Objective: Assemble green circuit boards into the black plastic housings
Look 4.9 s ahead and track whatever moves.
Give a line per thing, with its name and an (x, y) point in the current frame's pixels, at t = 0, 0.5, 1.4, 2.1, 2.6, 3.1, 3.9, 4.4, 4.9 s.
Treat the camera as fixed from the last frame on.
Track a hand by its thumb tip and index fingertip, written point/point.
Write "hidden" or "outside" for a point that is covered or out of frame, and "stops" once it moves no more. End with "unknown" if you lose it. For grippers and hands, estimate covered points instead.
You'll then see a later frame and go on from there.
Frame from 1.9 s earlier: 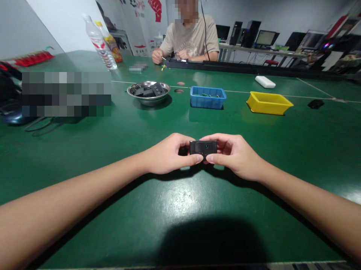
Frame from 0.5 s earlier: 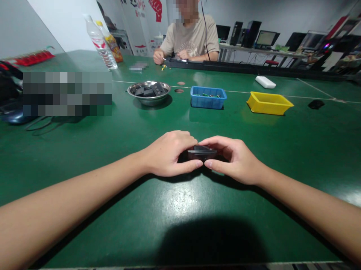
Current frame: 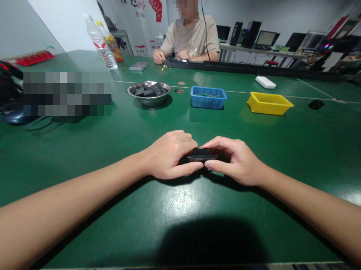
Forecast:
black plastic housing with cover plate: (202, 155) (202, 159) (204, 153) (203, 150) (204, 144) (204, 144) (205, 145) (203, 143) (205, 147)
left hand: (203, 166)/(190, 162) (203, 169)/(189, 164) (208, 154)/(195, 163) (205, 158)/(194, 160) (202, 151)/(205, 140) (202, 152)/(205, 137) (200, 152)/(204, 142) (203, 148)/(200, 139) (199, 145)/(202, 140)
right hand: (204, 167)/(200, 155) (205, 170)/(201, 156) (204, 162)/(198, 143) (204, 162)/(200, 145) (209, 149)/(205, 137) (207, 156)/(206, 137) (207, 154)/(207, 135) (206, 156)/(205, 141) (208, 144)/(205, 148)

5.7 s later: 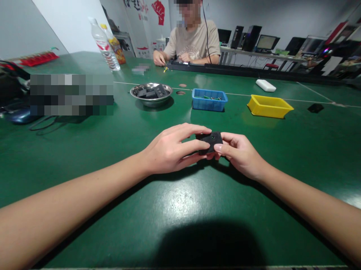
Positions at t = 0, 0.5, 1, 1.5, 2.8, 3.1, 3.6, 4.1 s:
black plastic housing with cover plate: (209, 143) (209, 142) (208, 136) (201, 136) (167, 117) (166, 116) (155, 111) (159, 112)
left hand: (204, 156)/(208, 149) (204, 156)/(205, 150) (200, 148)/(200, 140) (199, 145)/(202, 132) (167, 121)/(161, 112) (167, 120)/(161, 115) (159, 116)/(154, 114) (136, 94)/(137, 107)
right hand: (213, 148)/(209, 147) (212, 148)/(209, 147) (220, 137)/(213, 140) (214, 145)/(209, 143) (204, 154)/(204, 155) stops

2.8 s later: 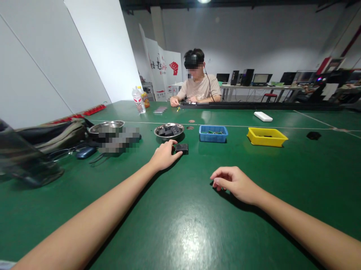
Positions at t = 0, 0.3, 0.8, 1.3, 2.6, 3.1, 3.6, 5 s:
black plastic housing with cover plate: (181, 149) (180, 147) (172, 144) (176, 144) stops
steel bowl of black housings: (169, 132) (169, 132) (169, 132) (168, 132) (168, 136) (198, 170) (205, 183) (158, 130)
left hand: (181, 152)/(177, 145) (181, 152)/(176, 147) (175, 149)/(171, 147) (159, 132)/(158, 142) (159, 135)/(163, 134) (186, 153)/(194, 154) (195, 163)/(201, 165) (155, 134)/(154, 134)
right hand: (211, 182)/(211, 183) (211, 182)/(211, 183) (211, 183)/(211, 185) (211, 183)/(211, 184) (212, 183)/(211, 185) (229, 160)/(226, 158) (219, 187)/(210, 177) (218, 172)/(215, 164)

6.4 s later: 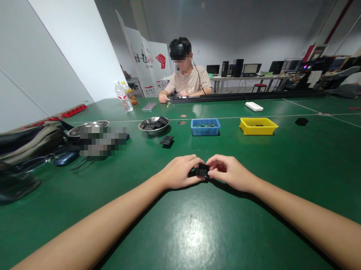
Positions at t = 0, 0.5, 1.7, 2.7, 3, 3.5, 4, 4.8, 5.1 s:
open black plastic housing: (202, 171) (197, 168) (196, 169) (196, 167) (194, 164) (192, 167) (196, 173) stops
blue bin of circuit boards: (205, 127) (205, 127) (205, 127) (205, 127) (205, 127) (210, 138) (211, 147) (211, 147) (209, 149)
left hand: (205, 180)/(203, 169) (199, 175)/(201, 165) (199, 176)/(201, 167) (198, 175)/(200, 165) (197, 171)/(197, 163) (197, 175)/(197, 165) (196, 165)/(196, 164) (196, 159)/(200, 157) (195, 158)/(197, 157)
right hand: (208, 175)/(206, 169) (212, 177)/(202, 167) (217, 173)/(213, 173) (237, 171)/(235, 172) (215, 139)/(216, 132) (221, 149)/(223, 150) (228, 160)/(228, 161) stops

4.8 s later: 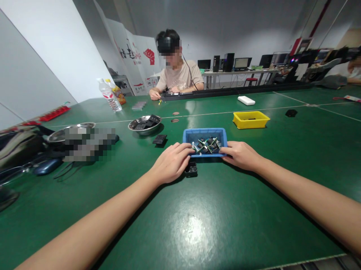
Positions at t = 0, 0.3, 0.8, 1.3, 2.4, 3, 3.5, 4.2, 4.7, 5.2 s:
open black plastic housing: (191, 170) (191, 170) (191, 170) (191, 170) (191, 170) (191, 170) (191, 170) (185, 152) stops
blue bin of circuit boards: (205, 143) (203, 145) (201, 147) (196, 149) (206, 139) (199, 124) stops
small green circuit board: hidden hidden hidden hidden (191, 148) (189, 154) (200, 153) (196, 150) stops
left hand: (190, 157)/(194, 154) (189, 155)/(191, 155) (184, 150)/(187, 148) (192, 156)/(196, 150) (184, 149)/(183, 154) (183, 153)/(178, 157) (192, 165)/(196, 156) (188, 158)/(187, 150) stops
right hand: (223, 155)/(222, 157) (221, 158)/(222, 158) (220, 160)/(221, 160) (216, 161)/(218, 162) (218, 148)/(218, 147) (210, 129)/(209, 124) (192, 148)/(195, 150) (192, 146)/(198, 149) (192, 156)/(199, 152) (194, 153)/(198, 151)

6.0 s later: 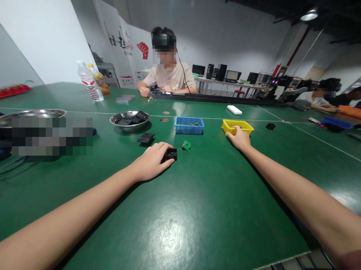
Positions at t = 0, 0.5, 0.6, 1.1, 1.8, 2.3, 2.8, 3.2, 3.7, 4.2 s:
yellow plastic bin: (237, 128) (227, 123) (220, 123) (195, 137) (188, 143) stops
left hand: (174, 160)/(173, 152) (173, 159)/(173, 149) (173, 159)/(174, 145) (183, 166)/(191, 155) (190, 169)/(190, 149) (189, 168)/(192, 153) (186, 163)/(186, 159) (184, 157)/(189, 150) (182, 156)/(182, 156) (181, 157)/(185, 154)
right hand: (226, 133)/(231, 129) (222, 137)/(226, 137) (216, 140)/(220, 141) (199, 158)/(203, 160) (195, 161)/(202, 164) stops

